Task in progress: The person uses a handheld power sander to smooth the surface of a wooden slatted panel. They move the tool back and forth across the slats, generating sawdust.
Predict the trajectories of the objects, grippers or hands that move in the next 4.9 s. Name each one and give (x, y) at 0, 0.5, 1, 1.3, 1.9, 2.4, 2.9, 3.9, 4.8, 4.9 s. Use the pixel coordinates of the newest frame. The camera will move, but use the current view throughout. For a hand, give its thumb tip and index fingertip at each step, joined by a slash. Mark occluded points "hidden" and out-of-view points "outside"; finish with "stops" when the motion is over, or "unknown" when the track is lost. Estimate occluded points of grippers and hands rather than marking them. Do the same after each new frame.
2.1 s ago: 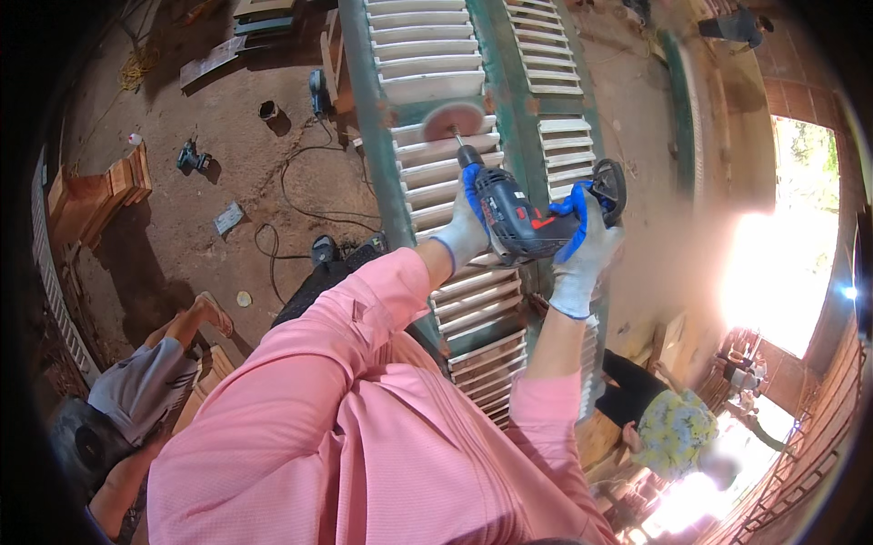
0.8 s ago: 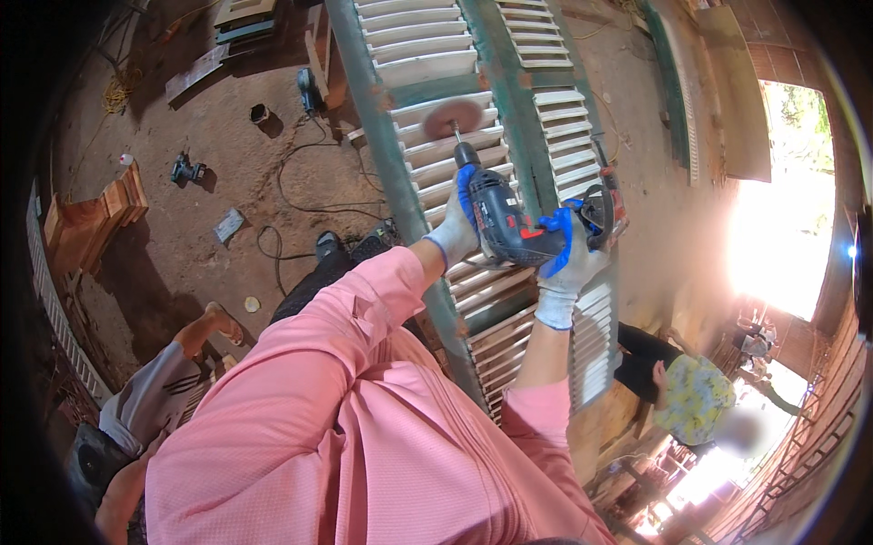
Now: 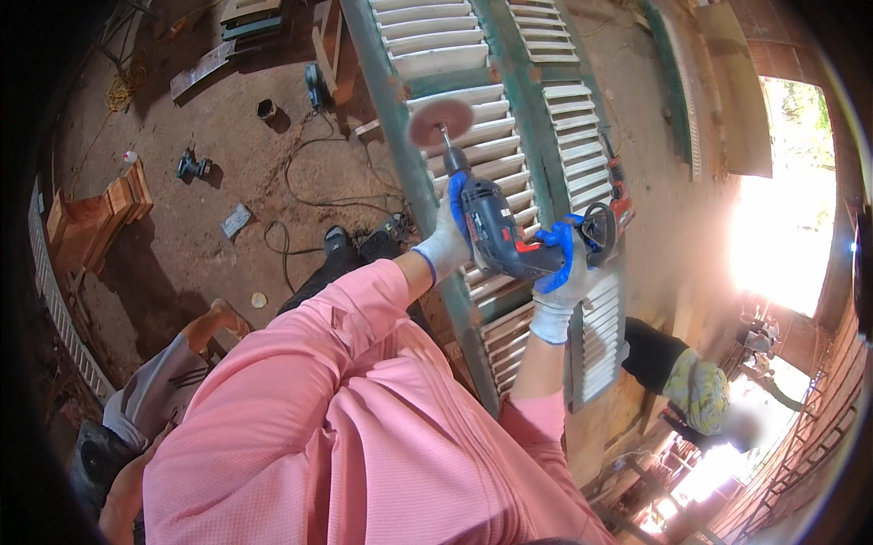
dark blue power drill with sanding disc: (487, 221) (503, 216) (537, 206) (541, 203) (534, 196) (500, 198) (503, 202) (503, 203) (497, 238) (495, 240)
left hand: (456, 171)/(490, 186) (473, 170)/(512, 190) (516, 161)/(536, 177) (520, 156)/(542, 173) (513, 148)/(534, 165) (470, 160)/(509, 174) (472, 165)/(506, 175) (476, 161)/(509, 177) (466, 190)/(502, 209) (469, 193)/(502, 208)
right hand: (572, 229)/(580, 217) (586, 228)/(591, 218) (606, 227)/(607, 223) (607, 226)/(612, 220) (603, 210)/(608, 204) (579, 198)/(591, 182) (580, 201)/(591, 183) (579, 215)/(589, 205) (584, 256)/(585, 246) (581, 258)/(583, 248)

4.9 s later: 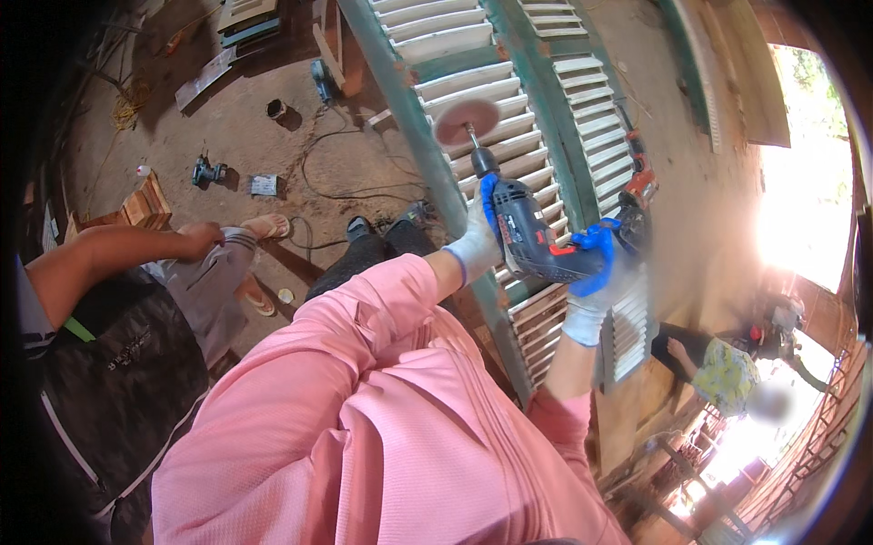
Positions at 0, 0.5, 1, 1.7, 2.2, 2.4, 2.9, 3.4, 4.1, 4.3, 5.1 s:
dark blue power drill with sanding disc: (517, 219) (548, 205) (553, 198) (517, 213) (507, 227) (503, 235) (512, 235) (523, 219) (552, 222) (565, 210) (551, 219)
left hand: (488, 173)/(523, 187) (524, 155)/(554, 175) (535, 148)/(556, 166) (492, 163)/(527, 180) (481, 177)/(513, 192) (475, 184)/(510, 199) (487, 184)/(522, 199) (497, 161)/(533, 177) (526, 167)/(554, 182) (535, 163)/(561, 174) (524, 177)/(552, 186)
right hand: (605, 235)/(607, 224) (628, 226)/(630, 219) (625, 224)/(628, 218) (603, 229)/(607, 218) (592, 244)/(598, 232) (587, 252)/(592, 239) (598, 254)/(601, 244) (608, 238)/(611, 227) (628, 244)/(636, 233) (634, 229)/(641, 217) (603, 247)/(611, 237)

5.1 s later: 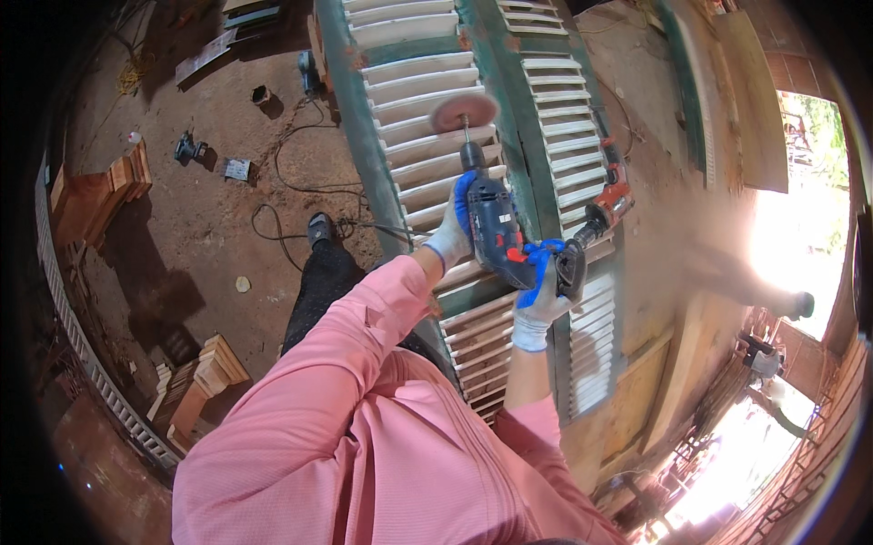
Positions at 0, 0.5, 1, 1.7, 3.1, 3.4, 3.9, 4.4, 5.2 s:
dark blue power drill with sanding disc: (491, 219) (465, 227) (453, 231) (494, 216) (484, 214) (508, 205) (525, 215) (474, 241) (454, 262)
left hand: (469, 174)/(501, 185) (440, 181)/(472, 191) (429, 184)/(462, 197) (475, 170)/(502, 184) (449, 174)/(483, 180) (474, 158)/(509, 166) (497, 160)/(525, 177) (447, 187)/(483, 204) (424, 211)/(459, 220)
right hand: (547, 254)/(560, 244) (516, 257)/(534, 246) (511, 262)/(531, 247) (553, 254)/(568, 243) (570, 188)/(570, 182) (589, 183)/(596, 173) (604, 229)/(609, 220) (554, 258)/(568, 244) (520, 294)/(542, 274)

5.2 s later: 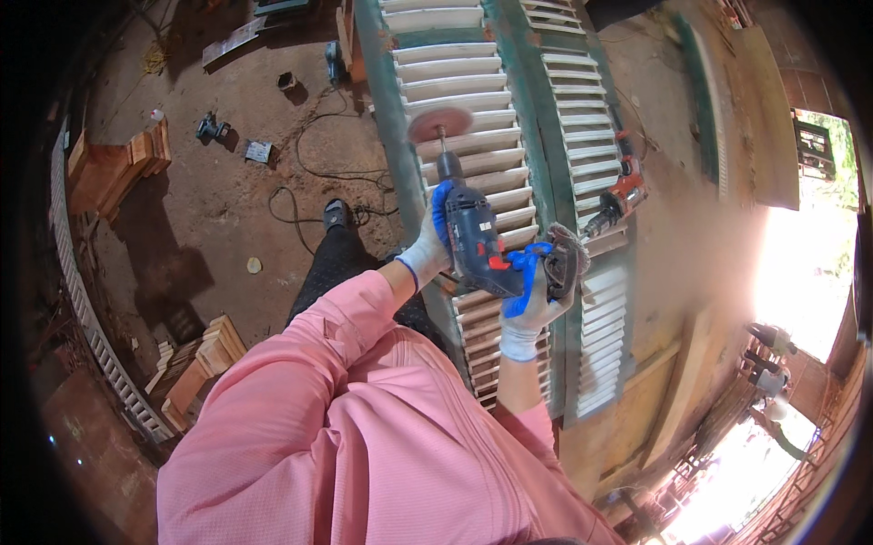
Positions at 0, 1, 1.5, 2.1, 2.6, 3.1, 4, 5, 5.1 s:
dark blue power drill with sanding disc: (472, 229) (494, 221) (509, 212) (486, 223) (503, 227) (529, 227) (458, 249) (497, 246) (504, 242)
left hand: (445, 182)/(478, 193) (469, 172)/(503, 188) (488, 165)/(520, 181) (463, 174)/(493, 189) (481, 177)/(511, 196) (514, 177)/(536, 194) (437, 196)/(470, 211) (479, 194)/(507, 210) (487, 191)/(515, 207)
right hand: (537, 260)/(558, 242) (558, 243)/(575, 228) (564, 246)/(576, 235) (547, 254)/(565, 239) (568, 268)/(583, 254) (591, 268)/(596, 259) (531, 286)/(551, 271) (557, 280)/(569, 267) (566, 277)/(578, 263)

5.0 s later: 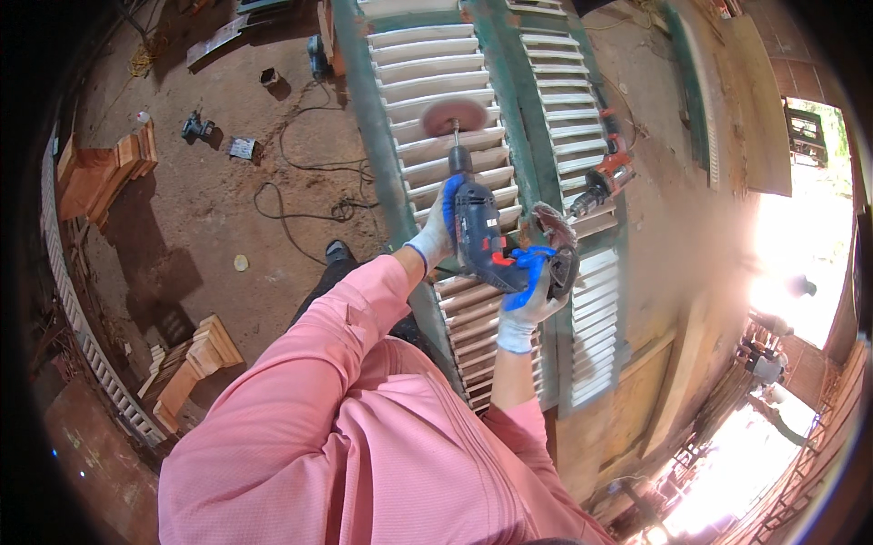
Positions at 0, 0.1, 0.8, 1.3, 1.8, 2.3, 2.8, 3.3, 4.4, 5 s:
dark blue power drill with sanding disc: (477, 226) (484, 222) (494, 222) (453, 237) (456, 241) (503, 232) (497, 238) (456, 255) (501, 238) (510, 251)
left hand: (458, 174)/(487, 190) (467, 171)/(495, 187) (476, 170)/(503, 184) (432, 188)/(465, 202) (429, 190)/(465, 203) (482, 178)/(508, 191) (478, 184)/(505, 201) (428, 201)/(461, 215) (482, 188)/(509, 205) (494, 195)/(520, 217)
right hand: (541, 259)/(554, 245) (550, 255)/(564, 241) (553, 260)/(565, 247) (524, 269)/(532, 254) (539, 276)/(536, 266) (576, 272)/(571, 268) (572, 275)/(570, 270) (536, 291)/(533, 283) (567, 279)/(574, 270) (573, 300)/(575, 293)

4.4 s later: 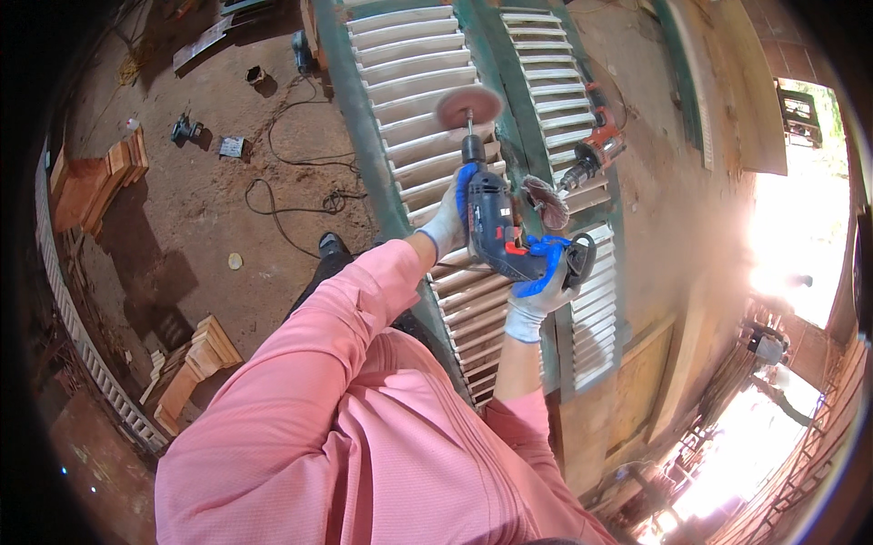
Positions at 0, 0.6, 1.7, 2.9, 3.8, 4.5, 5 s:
dark blue power drill with sanding disc: (490, 213) (499, 225) (472, 241) (462, 255) (503, 236) (484, 248) (488, 241)
left hand: (469, 164)/(497, 180) (481, 171)/(509, 191) (455, 187)/(484, 205) (437, 204)/(472, 219) (482, 188)/(511, 198) (453, 203)/(488, 212) (444, 195)/(480, 197)
right hand: (560, 249)/(566, 241) (567, 271)/(569, 264) (544, 281)/(548, 272) (543, 283)/(553, 270) (563, 276)/(574, 263) (561, 265)/(575, 246) (563, 228)/(569, 208)

